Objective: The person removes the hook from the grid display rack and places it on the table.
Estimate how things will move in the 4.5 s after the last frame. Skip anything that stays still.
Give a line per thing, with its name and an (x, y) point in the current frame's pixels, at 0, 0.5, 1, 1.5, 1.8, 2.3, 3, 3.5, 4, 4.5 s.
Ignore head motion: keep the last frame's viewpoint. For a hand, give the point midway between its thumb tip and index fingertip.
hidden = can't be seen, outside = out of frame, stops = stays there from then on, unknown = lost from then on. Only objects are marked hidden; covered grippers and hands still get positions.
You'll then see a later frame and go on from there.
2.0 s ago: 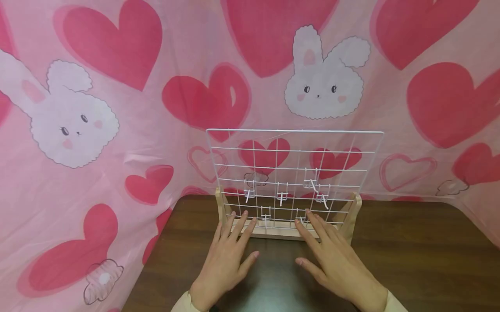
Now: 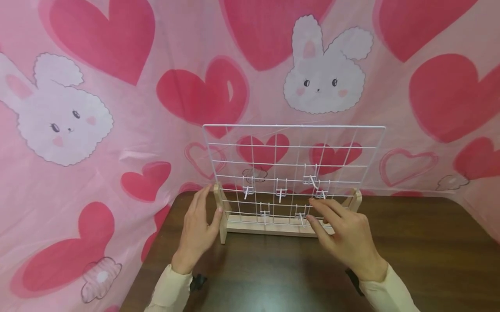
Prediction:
white wire hook: (310, 178) (310, 178) (310, 178) (310, 178) (310, 178) (308, 179) (309, 175) (310, 172) (306, 188) (298, 209)
left hand: (216, 198) (217, 195) (217, 189) stops
right hand: (310, 211) (322, 202) (319, 192) (314, 188) (313, 187) (311, 189) (312, 187) (314, 185) (311, 202) (303, 225)

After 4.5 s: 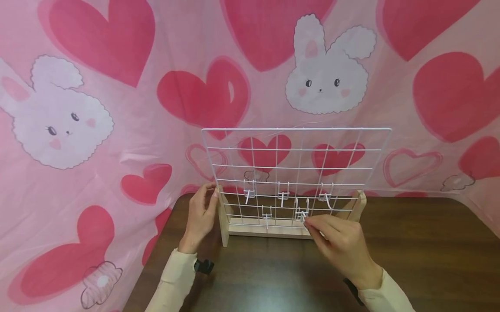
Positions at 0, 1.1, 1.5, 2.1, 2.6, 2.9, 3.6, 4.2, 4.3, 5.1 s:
white wire hook: (302, 211) (273, 245) (267, 249) (257, 250) (249, 254) (248, 258) stops
right hand: (307, 228) (277, 257) (270, 261) (269, 266) (263, 265) (262, 267) (260, 266) (257, 267) (257, 267) (260, 271)

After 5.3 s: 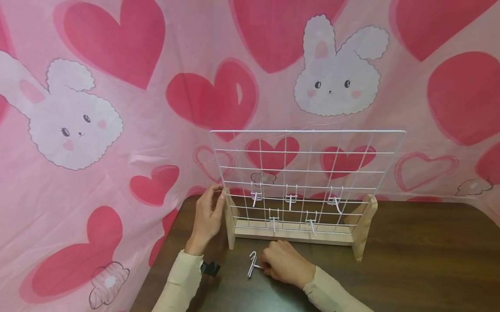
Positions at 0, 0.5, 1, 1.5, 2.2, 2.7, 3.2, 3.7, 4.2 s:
right hand: (266, 275) (265, 275) (258, 269) (252, 251) (257, 223) (255, 211) (254, 205) stops

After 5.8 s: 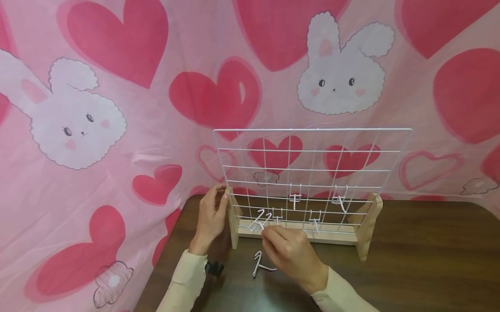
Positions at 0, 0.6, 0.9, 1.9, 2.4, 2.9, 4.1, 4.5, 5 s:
white wire hook: (259, 221) (269, 234) (276, 242) (283, 264) (284, 268) (284, 267) (288, 270) stops
right hand: (264, 240) (279, 252) (285, 259) (294, 275) (299, 277) (298, 276) (302, 278) (300, 280) (293, 272)

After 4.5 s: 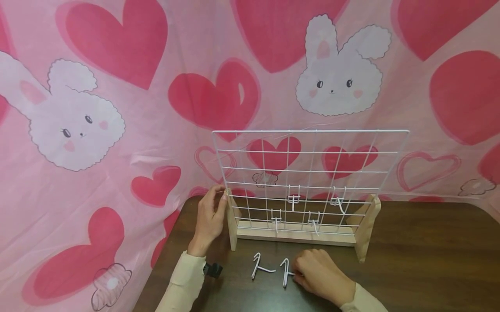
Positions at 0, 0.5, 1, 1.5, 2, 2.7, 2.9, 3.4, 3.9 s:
right hand: (299, 281) (291, 273) unknown

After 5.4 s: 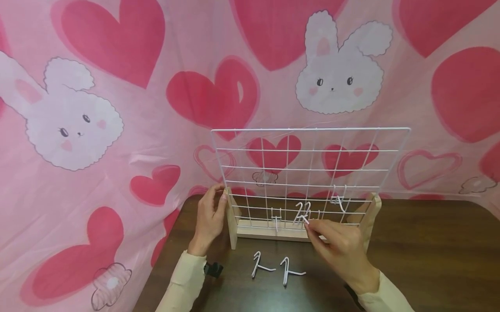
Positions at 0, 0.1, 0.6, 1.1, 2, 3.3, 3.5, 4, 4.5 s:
white wire hook: (302, 214) (303, 217) (305, 237) (308, 254) (315, 262) (315, 268) stops
right hand: (309, 232) (310, 235) (314, 256) (319, 273) (328, 276) stops

